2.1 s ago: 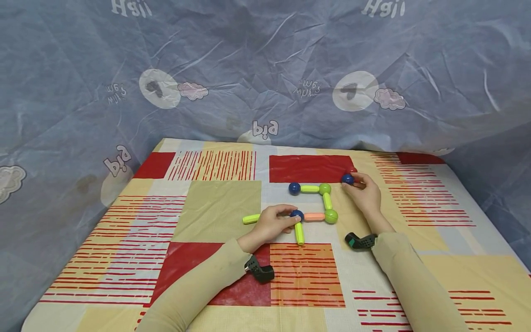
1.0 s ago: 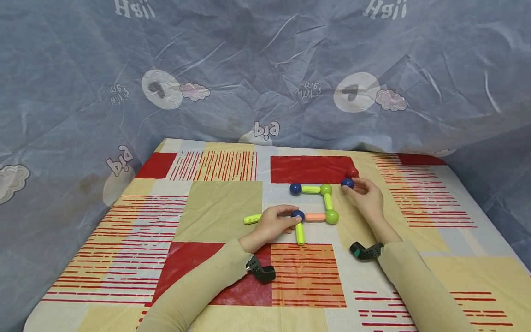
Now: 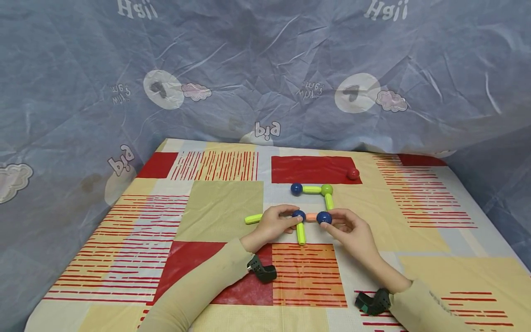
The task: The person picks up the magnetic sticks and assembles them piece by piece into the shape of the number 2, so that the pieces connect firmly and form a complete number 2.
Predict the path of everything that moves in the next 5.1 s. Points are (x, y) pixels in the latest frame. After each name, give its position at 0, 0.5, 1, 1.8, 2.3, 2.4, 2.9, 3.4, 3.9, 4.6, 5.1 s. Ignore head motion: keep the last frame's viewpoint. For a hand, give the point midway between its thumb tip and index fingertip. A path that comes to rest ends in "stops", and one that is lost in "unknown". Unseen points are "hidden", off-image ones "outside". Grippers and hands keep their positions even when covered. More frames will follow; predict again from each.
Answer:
blue magnetic ball: (324, 218) (313, 238) (309, 248) (307, 251) stops
left hand: (307, 215) (307, 215) (307, 215) (307, 215) (307, 215) (307, 215) (307, 214) (307, 214) (307, 214) (306, 214) (295, 203)
right hand: (332, 218) (320, 238) (315, 249) (312, 251) stops

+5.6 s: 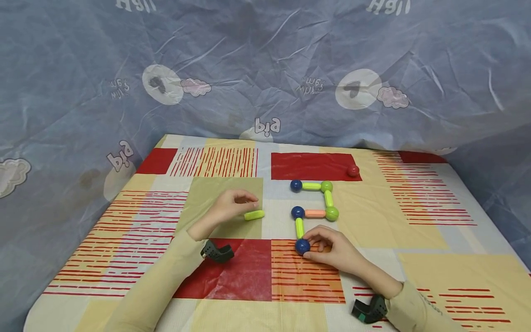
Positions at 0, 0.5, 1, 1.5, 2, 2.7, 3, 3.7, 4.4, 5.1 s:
lime green magnetic stick: (254, 215) (255, 214) (258, 213) (269, 216) (296, 223) (321, 232) (324, 239) (325, 243) stops
left hand: (264, 203) (261, 215) (265, 213) (274, 217) (299, 224) (326, 235) (328, 240) (330, 245) stops
right hand: (309, 247) (310, 245) (311, 240) (311, 233) (322, 211) (332, 210) stops

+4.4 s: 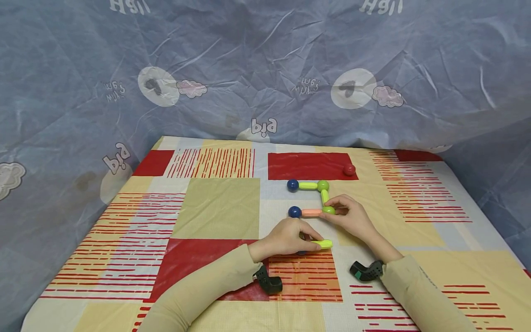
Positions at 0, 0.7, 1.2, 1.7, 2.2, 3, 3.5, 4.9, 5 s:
left hand: (328, 245) (328, 247) (321, 247) (310, 246) stops
right hand: (329, 210) (329, 210) (329, 210) (329, 209) (329, 210) (329, 209) (335, 201) (358, 165) (358, 165)

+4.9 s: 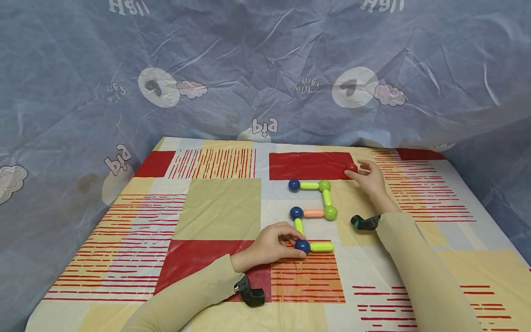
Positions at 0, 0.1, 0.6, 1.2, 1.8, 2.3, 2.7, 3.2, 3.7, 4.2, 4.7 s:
red magnetic ball: (352, 169) (352, 169) (352, 169) (353, 169) (352, 177) (348, 194) (345, 213) (345, 232) (342, 242) (341, 245) (340, 246)
right hand: (360, 165) (359, 165) (357, 167) (359, 168) (357, 176) (354, 193) (351, 212) (351, 231) (348, 241) (346, 245) (346, 246)

